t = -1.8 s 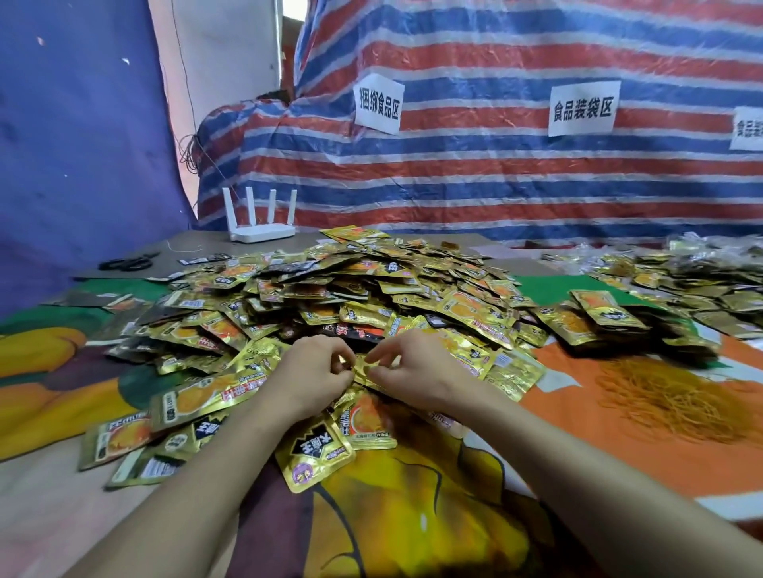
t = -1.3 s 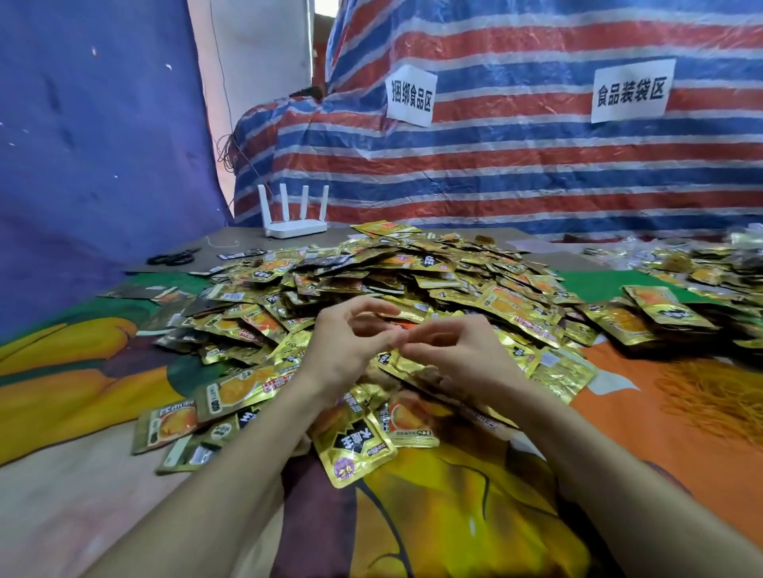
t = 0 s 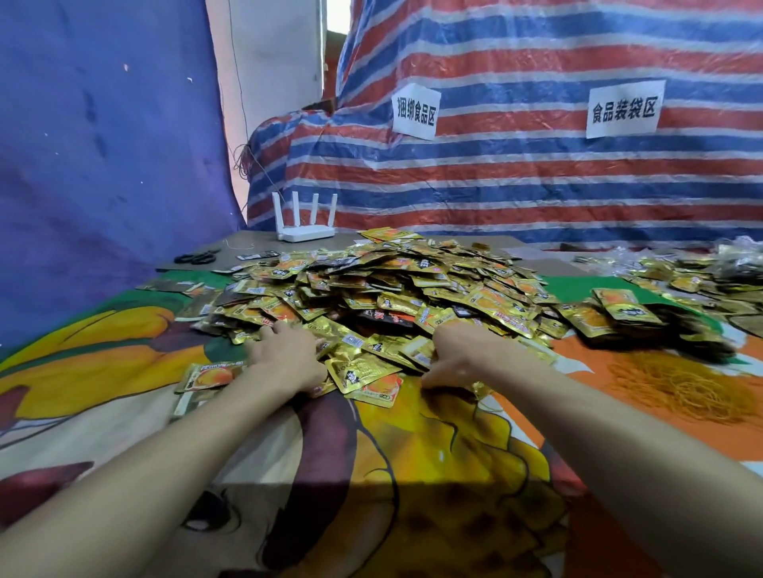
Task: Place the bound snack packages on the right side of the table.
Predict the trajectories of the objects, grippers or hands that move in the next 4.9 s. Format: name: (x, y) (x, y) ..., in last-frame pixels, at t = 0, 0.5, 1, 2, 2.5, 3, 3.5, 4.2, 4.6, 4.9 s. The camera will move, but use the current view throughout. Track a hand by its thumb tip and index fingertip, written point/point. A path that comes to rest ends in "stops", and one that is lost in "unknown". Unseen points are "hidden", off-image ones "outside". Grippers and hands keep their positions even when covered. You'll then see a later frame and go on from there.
stack of gold snack packets: hidden (375, 312) (372, 301) (385, 309) (373, 320) (368, 322) (375, 324) (367, 325) (375, 328) (352, 312)
thin yellow rubber band: hidden hidden hidden hidden hidden hidden (413, 297) (408, 319) (425, 306) (394, 322)
left hand: (305, 369)/(294, 342) (297, 302)/(290, 303) (358, 316)/(355, 292) (400, 301)/(387, 260) (391, 315)/(386, 269) (381, 313)/(378, 270) (392, 322)/(399, 283) (382, 317)/(399, 272) (390, 323)/(409, 283) (363, 284)/(345, 265)
right hand: (422, 378)/(449, 366) (409, 308)/(408, 321) (384, 329)/(380, 306) (379, 341)/(382, 314) (411, 350)/(402, 325) (510, 401)/(507, 397) (415, 299)/(418, 304) (429, 313)/(417, 317) (427, 299)/(419, 267) (388, 334)/(391, 293)

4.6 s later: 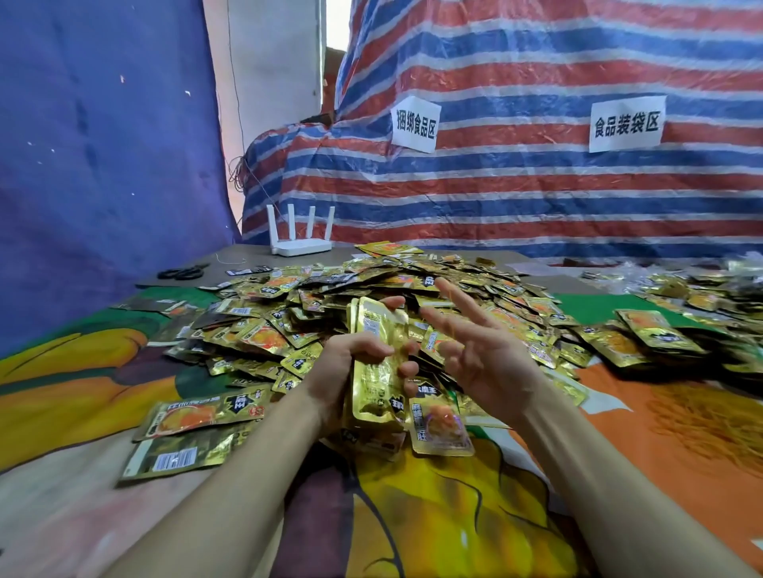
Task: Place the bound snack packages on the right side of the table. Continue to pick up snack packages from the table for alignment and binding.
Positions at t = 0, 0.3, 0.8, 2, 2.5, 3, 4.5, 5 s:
stack of gold snack packets: (377, 361) (349, 339) (365, 334) (381, 335) (383, 342) (376, 338) hidden (594, 352)
thin yellow rubber band: (436, 334) (399, 353) (374, 355) (385, 340) hidden hidden hidden hidden
left hand: (394, 355)/(416, 306) (363, 307)/(342, 284) (343, 286)/(331, 312) (362, 298)/(408, 323) (357, 298)/(404, 321) (365, 296)/(367, 293) (420, 372)/(426, 370) (386, 369)/(388, 343)
right hand: (439, 326)/(428, 288) (392, 369)/(395, 317) (351, 387)/(372, 318) (355, 371)/(388, 309) (421, 319)/(386, 304) (355, 384)/(382, 325) (545, 449)/(558, 442) (629, 384)/(627, 383)

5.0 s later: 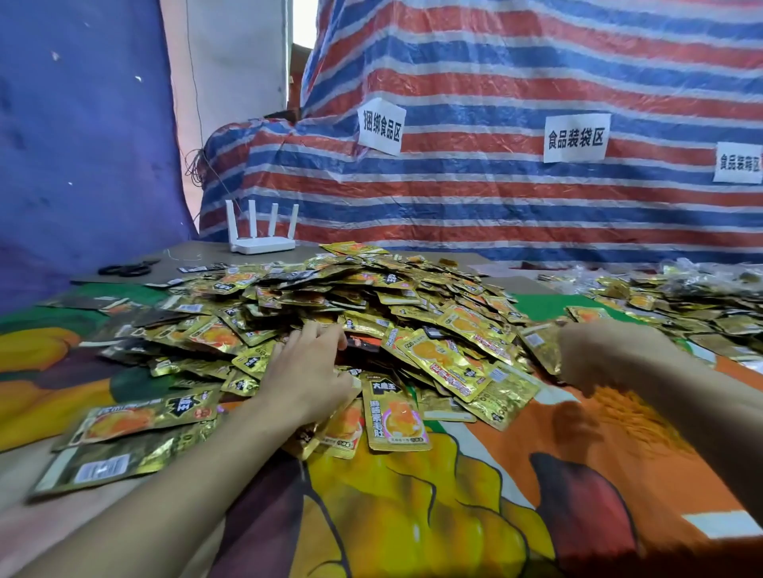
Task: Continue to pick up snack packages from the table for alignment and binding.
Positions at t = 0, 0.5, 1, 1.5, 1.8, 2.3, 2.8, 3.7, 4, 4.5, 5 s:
stack of gold and black snack packets: hidden hidden (392, 316) (362, 302) (371, 309) (390, 311) (387, 327) (380, 336) (370, 334) (369, 337) (355, 325)
left hand: (344, 365)/(347, 339) (363, 349)/(377, 310) (348, 308)/(345, 316) (337, 293)/(315, 309) (339, 305)/(336, 313) (388, 357)/(363, 279) (364, 317)/(359, 318) (384, 358)/(374, 318) (372, 335)/(352, 309) (380, 342)/(341, 298) (377, 347)/(360, 261)
right hand: (577, 375)/(575, 374) (410, 375)/(428, 349) (435, 333)/(430, 325) (399, 284)/(396, 288) (408, 272)/(407, 275) (394, 281)/(390, 287) (401, 274)/(401, 308) (393, 272)/(372, 300) (394, 285)/(370, 320) (391, 291)/(367, 314) (423, 330)/(436, 323)

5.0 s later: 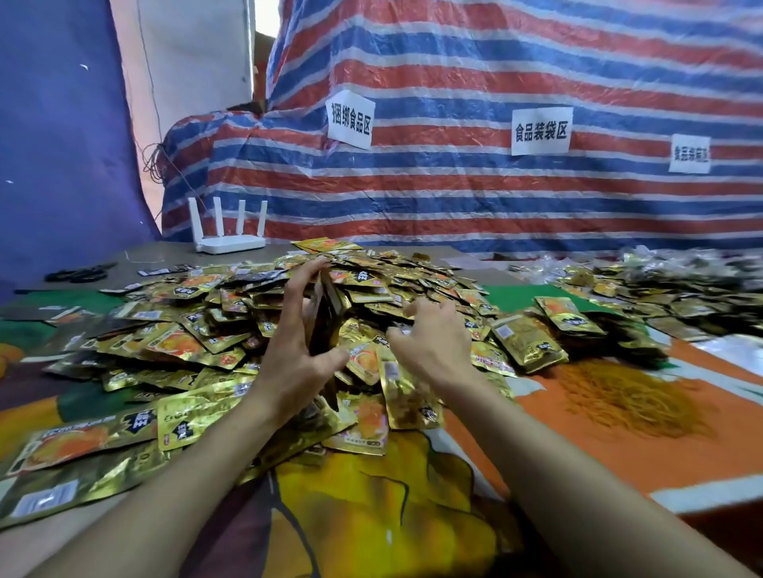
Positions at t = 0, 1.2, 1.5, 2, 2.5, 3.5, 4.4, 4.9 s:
stack of gold and black snack packets: (323, 328) (310, 343) (308, 339) (299, 356) (298, 352) (298, 354) (268, 320) (297, 319)
thin yellow rubber band: hidden (464, 337) (332, 325) (341, 343) (344, 342) (345, 343) (312, 347) (312, 332)
left hand: (347, 349)/(326, 261) (333, 351)/(328, 268) (332, 355)/(330, 335) (326, 345)/(328, 301) (321, 357)/(331, 297) (315, 358)/(333, 328) (287, 275)/(242, 256) (286, 270)/(331, 290)
right hand: (395, 328)/(408, 320) (461, 329)/(465, 344) (331, 316)/(333, 330) (343, 340)/(344, 354) (342, 343)/(347, 355) (353, 333)/(359, 345) (305, 355)/(311, 305) (288, 363)/(312, 302)

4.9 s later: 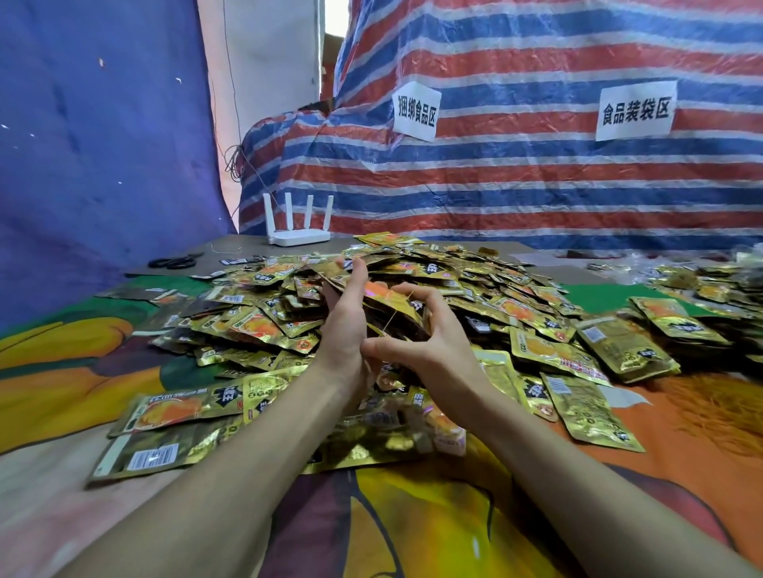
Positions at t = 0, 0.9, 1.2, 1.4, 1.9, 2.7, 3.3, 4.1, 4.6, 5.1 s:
stack of gold and black snack packets: (379, 305) (389, 317) (389, 314) (393, 311) (496, 298) (590, 313) (651, 322) stops
stack of gold snack packets: hidden hidden hidden hidden hidden hidden (452, 363) (418, 304) (415, 316) (443, 323)
left hand: (364, 257)/(407, 279) (371, 264)/(403, 294) (405, 277)/(384, 270) (417, 283)/(390, 268) (476, 331)/(436, 274) (441, 350)/(437, 316) (413, 354)/(441, 331) (388, 286)/(390, 275) (345, 263)/(336, 265) (416, 305)/(400, 290)
right hand: (366, 351)/(388, 291) (393, 320)/(403, 297) (380, 367)/(391, 300) (387, 370)/(393, 299) (496, 341)/(522, 298) (554, 312)/(588, 294) (442, 386)/(480, 379) (436, 328)/(434, 307) (468, 300)/(474, 283) (454, 286)/(446, 298)

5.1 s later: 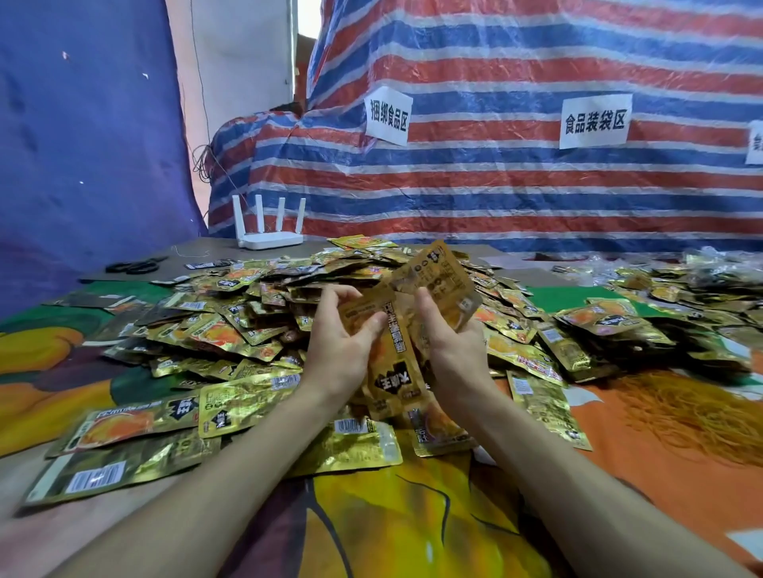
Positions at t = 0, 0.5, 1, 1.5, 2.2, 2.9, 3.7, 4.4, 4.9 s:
stack of gold snack packets: (405, 328) (414, 344) (405, 339) (417, 360) (382, 324) (407, 342) (389, 341) (397, 347) (372, 348)
left hand: (379, 310)/(361, 295) (423, 351)/(361, 287) (406, 325)/(380, 317) (430, 351)/(408, 333) (402, 308)/(373, 287) (417, 361)/(392, 290) (420, 368)/(410, 325) (428, 375)/(420, 343) (395, 351)/(406, 336)
right hand: (415, 291)/(408, 303) (428, 289)/(425, 286) (426, 287)/(410, 285) (419, 281)/(409, 314) (420, 292)/(392, 301) (450, 283)/(403, 294) (508, 346)/(498, 345) (694, 427)/(696, 426) (519, 322)/(519, 336)

